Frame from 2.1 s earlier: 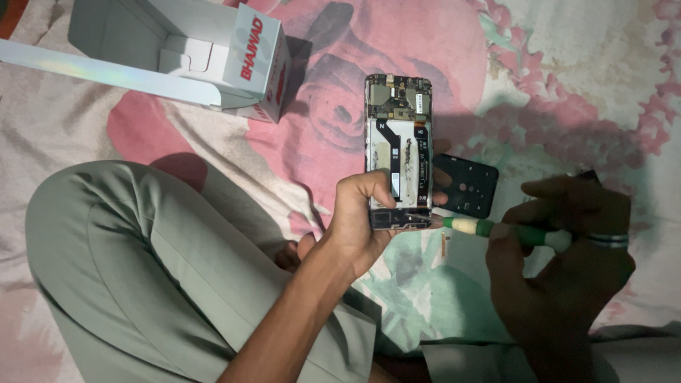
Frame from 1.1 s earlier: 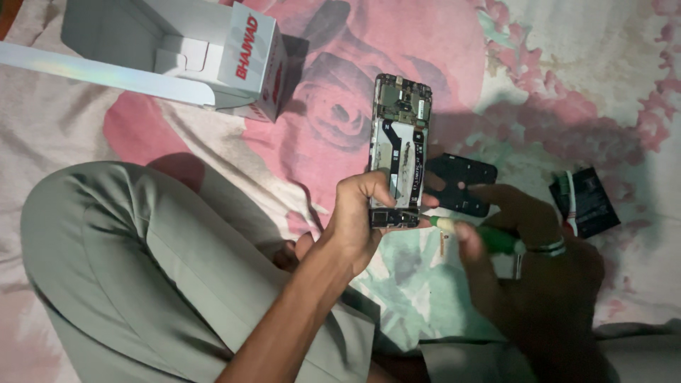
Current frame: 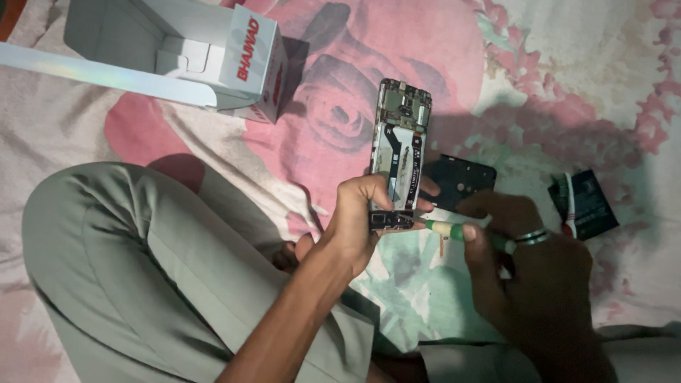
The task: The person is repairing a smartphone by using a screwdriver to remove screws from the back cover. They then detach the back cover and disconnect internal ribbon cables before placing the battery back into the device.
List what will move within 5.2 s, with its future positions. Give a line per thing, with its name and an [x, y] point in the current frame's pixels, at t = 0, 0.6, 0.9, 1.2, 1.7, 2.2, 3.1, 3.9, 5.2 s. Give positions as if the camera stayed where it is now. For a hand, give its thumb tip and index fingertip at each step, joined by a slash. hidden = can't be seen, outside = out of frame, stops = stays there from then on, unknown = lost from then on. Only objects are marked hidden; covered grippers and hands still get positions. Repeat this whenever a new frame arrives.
opened smartphone: [399, 154] [399, 153] [396, 154] [396, 153] [378, 147] [343, 151] [342, 149] [363, 146] [365, 147]
green and cream screwdriver: [460, 232] [460, 230] [455, 227] [455, 225] [466, 207] [500, 198] [498, 191] [480, 213] [468, 222]
left hand: [387, 193]/[428, 184] [387, 193]/[427, 181] [385, 192]/[421, 177] [385, 191]/[422, 177] [372, 183]/[413, 146] [346, 175]/[377, 139] [346, 172]/[377, 136] [367, 195]/[407, 134] [372, 196]/[408, 138]
right hand: [470, 228]/[478, 207] [467, 223]/[474, 206] [461, 227]/[468, 199] [463, 222]/[465, 202] [488, 199]/[501, 182] [502, 192]/[512, 169] [515, 185]/[521, 155] [496, 194]/[502, 187] [491, 203]/[491, 191]

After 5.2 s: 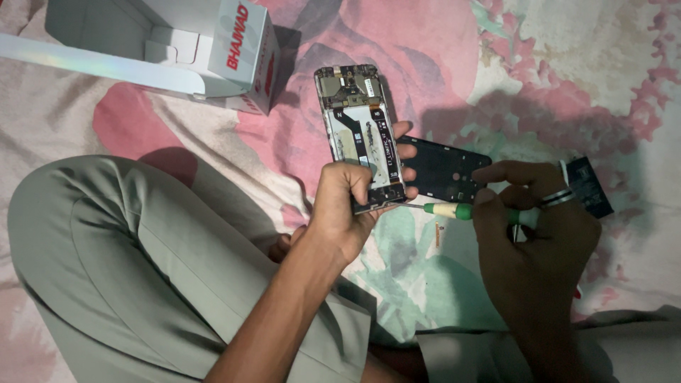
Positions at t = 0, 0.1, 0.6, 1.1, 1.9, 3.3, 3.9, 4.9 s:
opened smartphone: [360, 138] [360, 138] [361, 140] [363, 144] [364, 146] [378, 143] [375, 146] [375, 149]
green and cream screwdriver: [464, 212] [464, 212] [461, 214] [468, 207] [466, 207] [436, 222] [430, 218] [430, 216]
left hand: [367, 187]/[404, 129] [367, 186]/[404, 128] [368, 187]/[403, 130] [363, 180]/[405, 132] [362, 180]/[406, 136] [372, 160]/[410, 149] [367, 164]/[405, 153] [367, 166]/[403, 153]
right hand: [486, 192]/[486, 180] [485, 189]/[485, 179] [479, 198]/[480, 184] [489, 194]/[494, 168] [487, 195]/[494, 166] [439, 224]/[446, 191] [447, 229]/[454, 196] [441, 225]/[443, 197]

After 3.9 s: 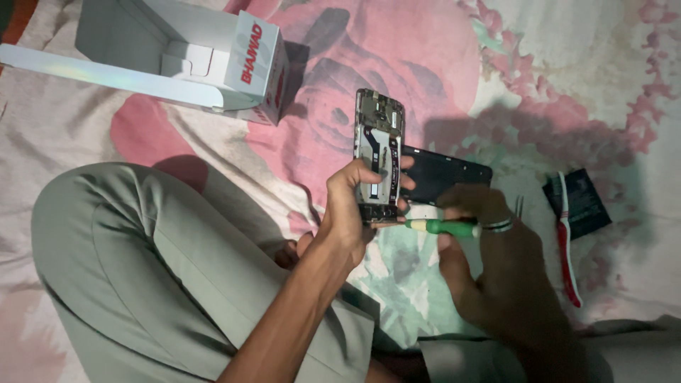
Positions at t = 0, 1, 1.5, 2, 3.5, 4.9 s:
green and cream screwdriver: [432, 226] [440, 223] [436, 228] [438, 229] [443, 226] [510, 205]
left hand: [371, 173]/[408, 163] [371, 175]/[406, 163] [368, 172]/[406, 158] [370, 175]/[411, 158] [372, 173]/[413, 161] [377, 177]/[419, 153]
right hand: [449, 237]/[455, 204] [443, 232]/[444, 205] [436, 229]/[438, 212] [438, 230]/[444, 211] [449, 236]/[456, 212] [518, 197]/[539, 173]

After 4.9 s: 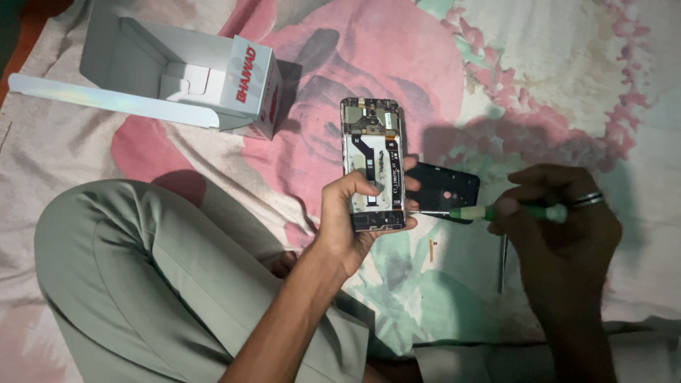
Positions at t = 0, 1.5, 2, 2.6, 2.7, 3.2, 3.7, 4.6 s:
opened smartphone: [373, 164] [378, 173] [396, 170] [378, 186] [380, 194] [393, 201] stops
left hand: [370, 187]/[410, 163] [404, 188]/[416, 176] [377, 154]/[421, 172] [342, 156]/[390, 153] [349, 161]/[386, 160] [350, 160]/[390, 177] [352, 157]/[393, 174] [359, 156]/[398, 174]
right hand: [504, 204]/[523, 181] [431, 255]/[443, 245] [430, 250]/[451, 253] [441, 224]/[452, 221] [437, 236]/[444, 231] [407, 242]/[417, 230] [403, 248]/[408, 233] [393, 253]/[404, 245]

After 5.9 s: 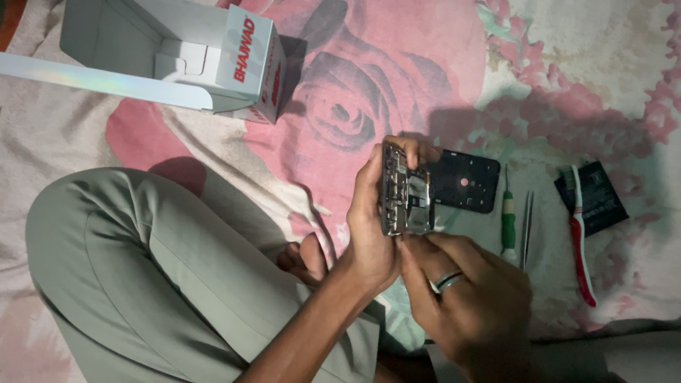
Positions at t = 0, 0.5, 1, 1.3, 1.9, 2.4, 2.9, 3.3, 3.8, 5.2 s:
opened smartphone: [406, 193] [406, 193] [405, 193] [407, 188] [402, 186] [404, 186] [409, 190] [420, 187] [424, 190] [439, 190]
left hand: [374, 150]/[413, 167] [374, 152]/[411, 168] [369, 153]/[410, 168] [368, 150]/[414, 158] [357, 148]/[400, 159] [358, 147]/[401, 159] [355, 145]/[409, 167] [387, 194]/[420, 151] [391, 194]/[420, 164] [408, 248]/[416, 144]
right hand: [402, 251]/[410, 236] [408, 252]/[416, 235] [405, 249]/[415, 234] [407, 242]/[416, 226] [400, 241]/[409, 226] [399, 243]/[407, 230] [403, 240]/[413, 224] [408, 235]/[419, 210] [412, 233]/[421, 215] [437, 231]/[467, 213]

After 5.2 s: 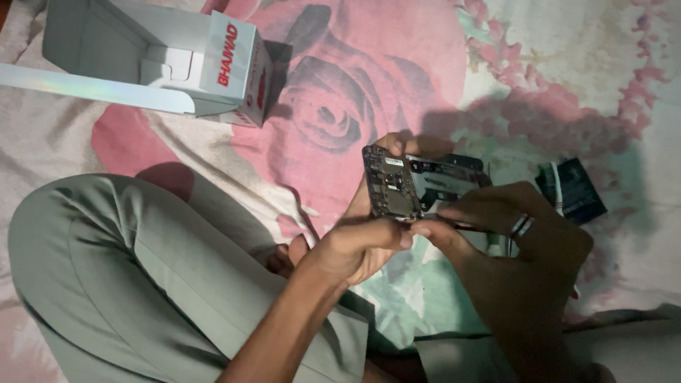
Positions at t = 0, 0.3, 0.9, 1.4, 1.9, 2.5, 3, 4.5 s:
left hand: [395, 247]/[400, 145] [405, 234]/[402, 131] [400, 233]/[395, 130] stops
right hand: [423, 229]/[451, 210] [429, 229]/[453, 214] [440, 229]/[451, 212] [435, 228]/[449, 213] [431, 225]/[435, 214] [440, 230]/[422, 212] [427, 226]/[422, 208] [433, 230]/[443, 211]

